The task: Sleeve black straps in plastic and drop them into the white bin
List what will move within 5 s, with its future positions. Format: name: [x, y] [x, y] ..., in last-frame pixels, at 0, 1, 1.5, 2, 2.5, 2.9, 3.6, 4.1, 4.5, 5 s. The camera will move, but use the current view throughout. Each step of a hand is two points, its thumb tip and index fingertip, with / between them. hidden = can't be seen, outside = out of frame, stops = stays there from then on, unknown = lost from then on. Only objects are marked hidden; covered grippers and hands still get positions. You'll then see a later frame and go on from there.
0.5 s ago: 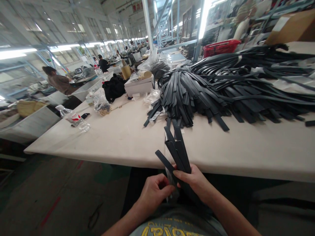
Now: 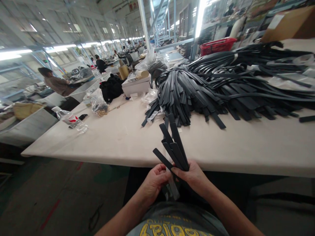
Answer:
bunch of black straps: [178, 153] [183, 152] [184, 153] [200, 150] [175, 159] [149, 170] [139, 174] [135, 178] [125, 173] [125, 175]
clear plastic sleeve: [172, 185] [176, 184] [178, 184] [114, 190] [41, 196] [107, 180] [109, 182] [108, 186] [112, 185] [109, 186]
left hand: [172, 173]/[170, 169] [178, 192]/[180, 191] [179, 193]/[182, 189] unknown
right hand: [172, 169]/[173, 169] [176, 168]/[178, 169] [177, 169]/[179, 170] [186, 159]/[188, 160] [166, 173]/[170, 178] [146, 190]/[154, 196] [142, 193]/[148, 197] [140, 193]/[144, 198] [130, 193]/[134, 196] [126, 192]/[132, 196]

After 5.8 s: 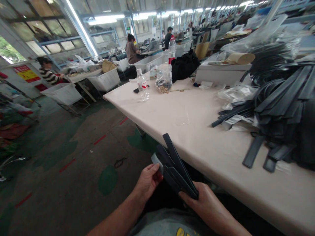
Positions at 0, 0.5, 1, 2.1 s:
bunch of black straps: [178, 172] [176, 167] [180, 165] [192, 193]
clear plastic sleeve: [157, 162] [158, 160] [168, 167] [171, 176]
left hand: [163, 166]/[162, 168] [165, 167]/[164, 168] [171, 170]/[170, 172] [181, 179]/[181, 180]
right hand: [180, 189]/[184, 198] [179, 186]/[182, 194] [181, 185]/[184, 193] [193, 199]/[190, 198]

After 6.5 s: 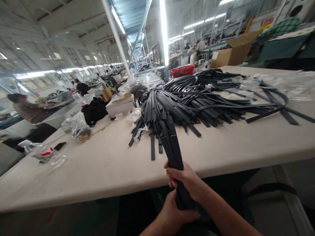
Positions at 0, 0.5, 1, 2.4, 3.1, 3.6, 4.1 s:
bunch of black straps: [176, 161] [169, 166] [165, 171] [210, 159] [166, 160] [181, 154] [165, 165]
clear plastic sleeve: hidden hidden hidden [162, 153] [164, 203] [60, 202] outside
single black strap: hidden hidden hidden [195, 163] [156, 175] [166, 164] [152, 184]
left hand: [203, 221]/[196, 200] [191, 214]/[186, 197] [160, 184]/[163, 182] [164, 157]/[164, 161] [159, 214]/[157, 195] [23, 214]/[30, 220] outside
right hand: [167, 172]/[166, 169] [169, 189]/[164, 189] [167, 198]/[166, 201] [200, 173]/[194, 182] [162, 186]/[166, 188] [170, 172]/[171, 180] [159, 192]/[169, 201]

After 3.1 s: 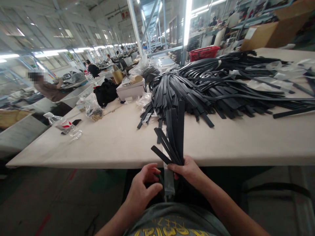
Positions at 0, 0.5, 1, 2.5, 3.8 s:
bunch of black straps: [174, 144] [190, 140] [172, 149] [139, 166] [130, 165]
clear plastic sleeve: [168, 180] [81, 163] outside [119, 182] [109, 182]
single black strap: [162, 156] [173, 149] [158, 164] [134, 184] [126, 188]
left hand: [162, 187]/[162, 173] [54, 165]/[59, 172] [77, 197]/[77, 196] [123, 180]/[124, 180] [117, 184]/[121, 183]
right hand: [167, 166]/[171, 168] [177, 156]/[176, 163] [164, 170]/[172, 180] [142, 189]/[149, 191] [129, 189]/[136, 191]

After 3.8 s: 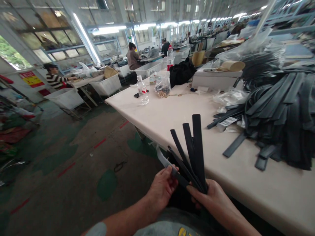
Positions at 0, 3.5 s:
clear plastic sleeve: [163, 159] [173, 158]
single black strap: [180, 178] [172, 160]
left hand: [171, 167]/[173, 168] [173, 163]/[177, 159]

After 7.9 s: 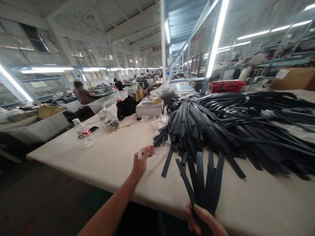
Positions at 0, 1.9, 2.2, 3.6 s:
bunch of black straps: [205, 187] [199, 185] [183, 191] [145, 216]
clear plastic sleeve: [144, 153] hidden [49, 218] [108, 212]
right hand: [194, 201]/[183, 207] [186, 195]/[182, 208] [168, 220]/outside outside

